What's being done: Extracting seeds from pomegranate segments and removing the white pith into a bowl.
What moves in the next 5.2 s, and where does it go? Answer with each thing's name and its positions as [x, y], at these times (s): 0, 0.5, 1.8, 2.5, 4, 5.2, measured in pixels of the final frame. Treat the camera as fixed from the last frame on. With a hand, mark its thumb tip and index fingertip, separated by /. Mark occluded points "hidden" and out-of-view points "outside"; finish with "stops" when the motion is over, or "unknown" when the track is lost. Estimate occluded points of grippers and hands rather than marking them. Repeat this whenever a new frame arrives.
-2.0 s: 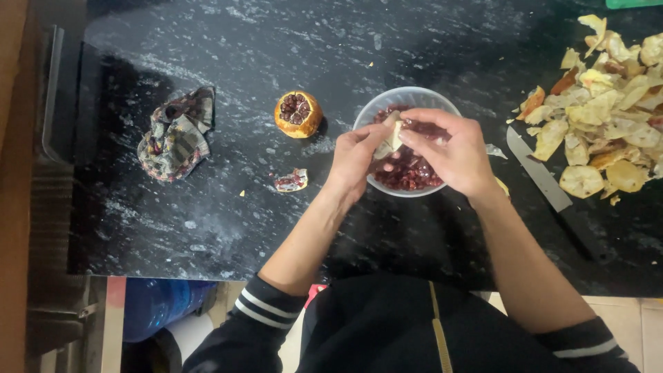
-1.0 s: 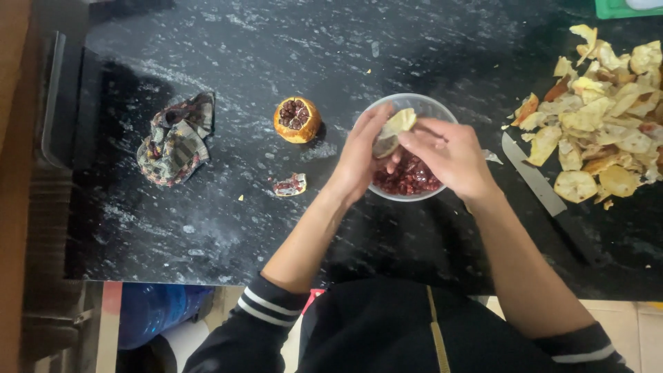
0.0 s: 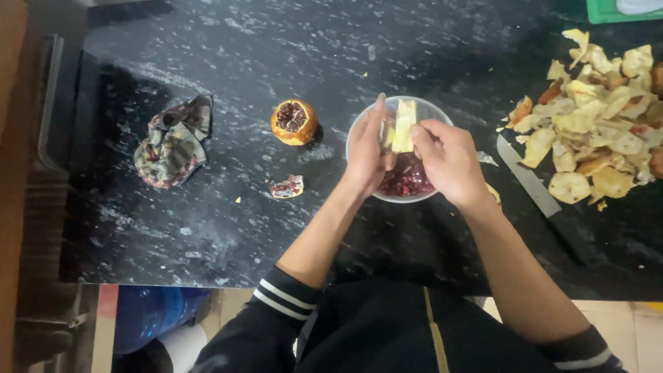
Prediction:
pomegranate segment with white pith: [388, 137] [408, 139] [419, 132] [411, 125] [403, 129] [406, 143]
long pale yellow strip of pomegranate peel: [404, 124] [557, 95] stops
left hand: [381, 100]/[392, 122] [400, 125]/[421, 128] [414, 149]/[414, 120] [405, 134]/[403, 116] [399, 130]/[391, 117] [402, 146]/[402, 125]
right hand: [417, 127]/[411, 134] [479, 126]/[470, 114] [476, 126]/[469, 119] [416, 123]/[418, 111] [422, 111]/[409, 112] [419, 121]/[412, 119]

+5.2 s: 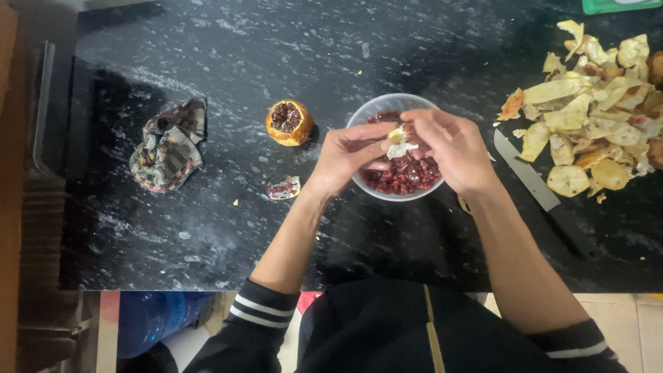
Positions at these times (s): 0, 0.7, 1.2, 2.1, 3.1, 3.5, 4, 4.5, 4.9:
pomegranate segment with white pith: [400, 142] [399, 129] [392, 123] [394, 123] [394, 137] [398, 135] [391, 134] [389, 126] [393, 131]
left hand: [396, 146]/[396, 124] [392, 141]/[385, 113] [387, 123]/[385, 107] [392, 135]/[388, 112] [387, 141]/[389, 114] [391, 129]/[390, 117] [387, 117]/[387, 115] [380, 117]/[383, 113] [385, 119]/[388, 116]
right hand: [413, 119]/[405, 118] [404, 131]/[410, 118] [393, 138]/[402, 115] [399, 125]/[401, 110] [397, 132]/[397, 120] [403, 123]/[396, 116] [393, 129]/[391, 119] [401, 123]/[398, 113] [394, 121]/[393, 116]

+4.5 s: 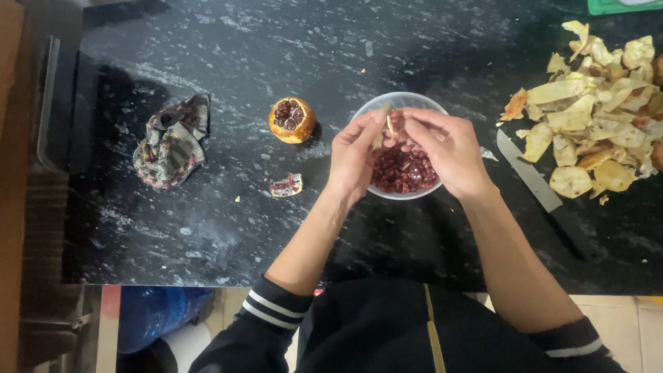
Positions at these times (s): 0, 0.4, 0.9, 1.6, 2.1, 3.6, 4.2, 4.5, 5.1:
pomegranate segment with white pith: [393, 124] [397, 129] [396, 131] [395, 125] [399, 122] [402, 124] [396, 124] [399, 140] [404, 139]
left hand: [384, 115]/[387, 111] [389, 117]/[392, 114] [394, 115]/[391, 113] [387, 111]/[385, 106] [391, 114]/[389, 107] [393, 120]/[395, 112] [378, 122]/[388, 114] [397, 126]/[395, 122] [396, 128]/[402, 131]
right hand: [405, 121]/[403, 111] [398, 119]/[397, 114] [400, 118]/[400, 114] [405, 122]/[402, 117] [404, 128]/[405, 120] [404, 114]/[405, 110] [402, 136]/[406, 110] [399, 147]/[403, 107] [409, 142]/[410, 85]

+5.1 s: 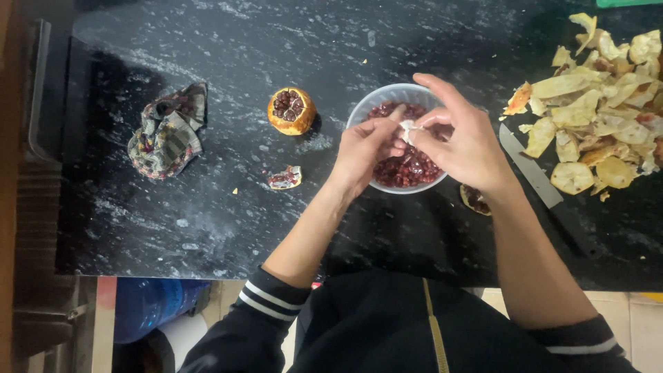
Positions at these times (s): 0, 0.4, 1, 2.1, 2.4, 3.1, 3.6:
pomegranate segment with white pith: [407, 131] [416, 124] [419, 117] [420, 135] [430, 124] [429, 120] [415, 129]
left hand: [399, 120]/[404, 123] [395, 111]/[408, 120] [404, 113]/[407, 124] [391, 126]/[389, 110] [398, 114]/[402, 112] [383, 98]/[405, 114] [359, 87]/[403, 96]
right hand: [413, 134]/[415, 75] [431, 120]/[417, 113] [410, 121]/[417, 114] [397, 134]/[396, 122] [407, 122]/[410, 114] [403, 120]/[408, 109] [392, 132]/[392, 119]

